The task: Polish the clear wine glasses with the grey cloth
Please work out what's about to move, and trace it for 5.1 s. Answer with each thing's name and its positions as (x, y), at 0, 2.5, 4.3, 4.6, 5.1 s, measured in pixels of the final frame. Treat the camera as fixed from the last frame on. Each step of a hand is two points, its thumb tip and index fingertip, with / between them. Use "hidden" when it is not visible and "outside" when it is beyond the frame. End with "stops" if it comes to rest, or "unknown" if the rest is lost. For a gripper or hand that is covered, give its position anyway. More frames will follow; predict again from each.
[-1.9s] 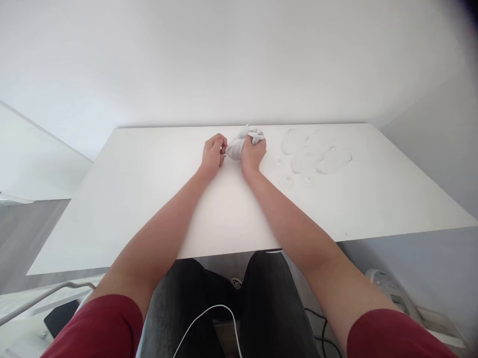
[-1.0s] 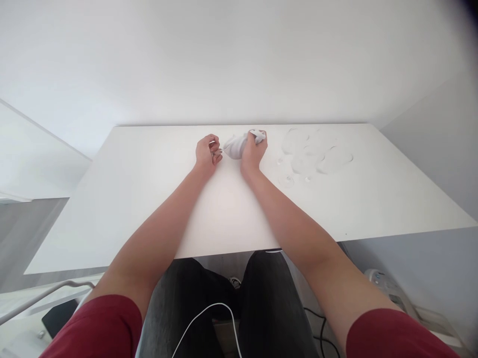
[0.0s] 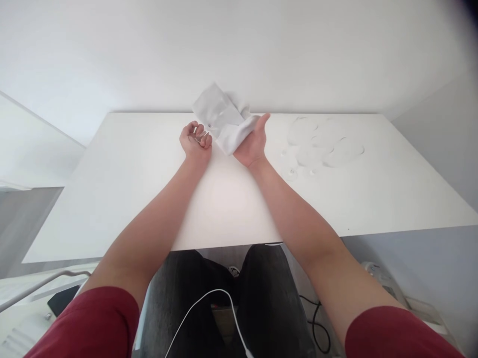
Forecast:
grey cloth: (224, 119) (227, 144) hidden (229, 136) (226, 151)
clear wine glass: (211, 134) (222, 133) (207, 121) (208, 120) (193, 117)
left hand: (194, 117)/(198, 128) (219, 119)/(230, 122) (220, 124)/(210, 111) (223, 126)/(210, 113) (208, 118)/(195, 111)
right hand: (263, 111)/(232, 116) (214, 134)/(211, 134) unknown

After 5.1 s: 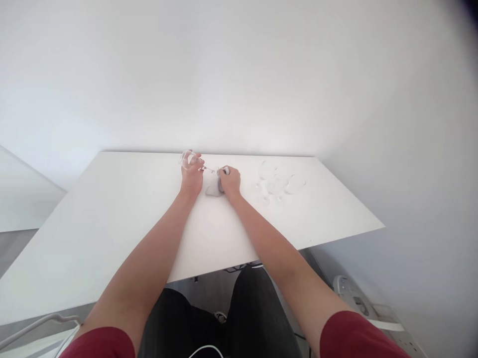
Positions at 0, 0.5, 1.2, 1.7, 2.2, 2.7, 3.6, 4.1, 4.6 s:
grey cloth: (215, 185) (210, 211) (210, 212) (252, 242) (276, 237) (271, 235) (267, 234) (269, 237) (269, 232)
clear wine glass: (194, 162) (210, 164) (225, 178) (266, 201) (293, 199) stops
left hand: (204, 163)/(193, 157) (217, 166)/(212, 156) (229, 187)/(230, 171) (218, 165)/(228, 179) (230, 181)/(214, 189) (228, 194)/(225, 190) (131, 235)/(120, 218) (132, 235)/(120, 218) (138, 234)/(123, 217)
right hand: (225, 171)/(224, 174) (218, 204)/(213, 187) (216, 205)/(216, 190) (258, 233)/(249, 215) (283, 228)/(274, 213) (280, 227)/(274, 210) (279, 227)/(272, 212) stops

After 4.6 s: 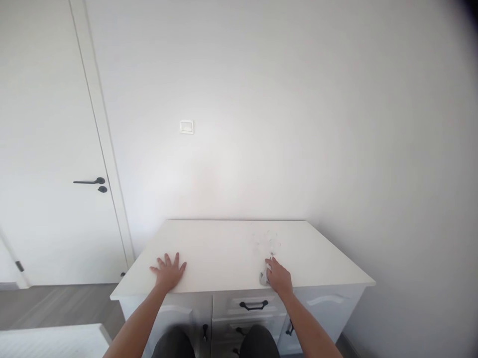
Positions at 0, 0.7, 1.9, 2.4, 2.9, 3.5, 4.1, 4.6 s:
clear wine glass: (258, 245) (258, 245) (258, 245) (258, 245) (258, 245) (261, 240) (251, 240) (193, 243)
left hand: (182, 266)/(176, 256) (183, 266)/(176, 255) (184, 264)/(176, 254) (183, 263)/(176, 253) (199, 257)/(200, 252) (258, 255)/(255, 244) (247, 252)/(249, 249) (190, 258)/(197, 253)

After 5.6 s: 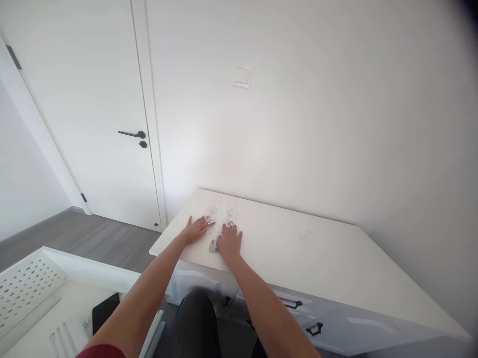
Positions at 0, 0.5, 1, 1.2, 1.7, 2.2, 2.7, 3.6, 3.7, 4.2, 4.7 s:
grey cloth: (214, 245) (209, 243) (216, 261) (258, 262) (292, 247) (286, 250) (238, 264) (227, 272) (240, 275) (270, 268) (269, 267)
clear wine glass: (306, 235) (306, 235) (306, 235) (306, 235) (316, 227) (307, 231) (249, 227) (219, 229) stops
left hand: (206, 227)/(215, 222) (205, 227)/(215, 221) (205, 226)/(214, 221) (205, 224)/(214, 220) (204, 225)/(212, 219) (194, 227)/(197, 223) (191, 230)/(188, 222) (191, 230)/(188, 223) (190, 230)/(188, 223) (189, 232)/(187, 224) (188, 239)/(187, 227)
right hand: (221, 235)/(225, 225) (214, 235)/(220, 224) (220, 249)/(221, 233) (263, 255)/(264, 239) (300, 244)/(302, 232) (294, 246)/(295, 237) (244, 253)/(241, 238) (232, 264)/(222, 244) (245, 265)/(235, 245) (279, 261)/(277, 248) (278, 262)/(276, 249)

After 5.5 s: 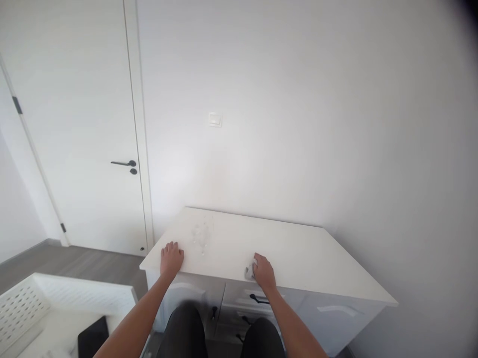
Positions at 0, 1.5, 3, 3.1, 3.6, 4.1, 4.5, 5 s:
grey cloth: (250, 271) (250, 271) (252, 223) (253, 222) (249, 227) (245, 225) stops
clear wine glass: (202, 242) (226, 240) (240, 236) (240, 234) (243, 217) stops
left hand: (178, 251)/(178, 245) (230, 243)/(224, 237) (243, 240)/(237, 237) (243, 235)/(237, 232) (246, 218)/(240, 212) (243, 216)/(236, 211) (239, 213)/(233, 209) (239, 214)/(231, 209)
right hand: (257, 265)/(256, 256) (258, 262)/(259, 249) (252, 218)/(251, 218) stops

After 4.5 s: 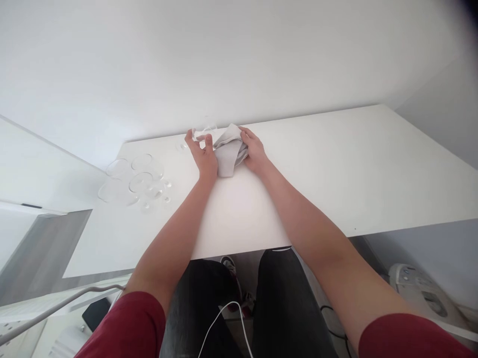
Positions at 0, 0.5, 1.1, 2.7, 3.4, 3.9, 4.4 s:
grey cloth: (229, 150) (233, 148) (240, 139) stops
clear wine glass: (213, 138) (215, 138) (223, 138) (229, 141) stops
left hand: (207, 133)/(194, 126) (208, 133)/(192, 128) (221, 139)/(213, 125) (226, 142)/(221, 130) (227, 143)/(226, 134) (232, 145)/(229, 134) (232, 145)/(227, 133)
right hand: (239, 128)/(236, 131) (241, 129)/(240, 133) (232, 136)/(228, 138) (237, 127)/(232, 130) (239, 129)/(236, 129) (240, 132)/(240, 130) (239, 131)/(240, 130)

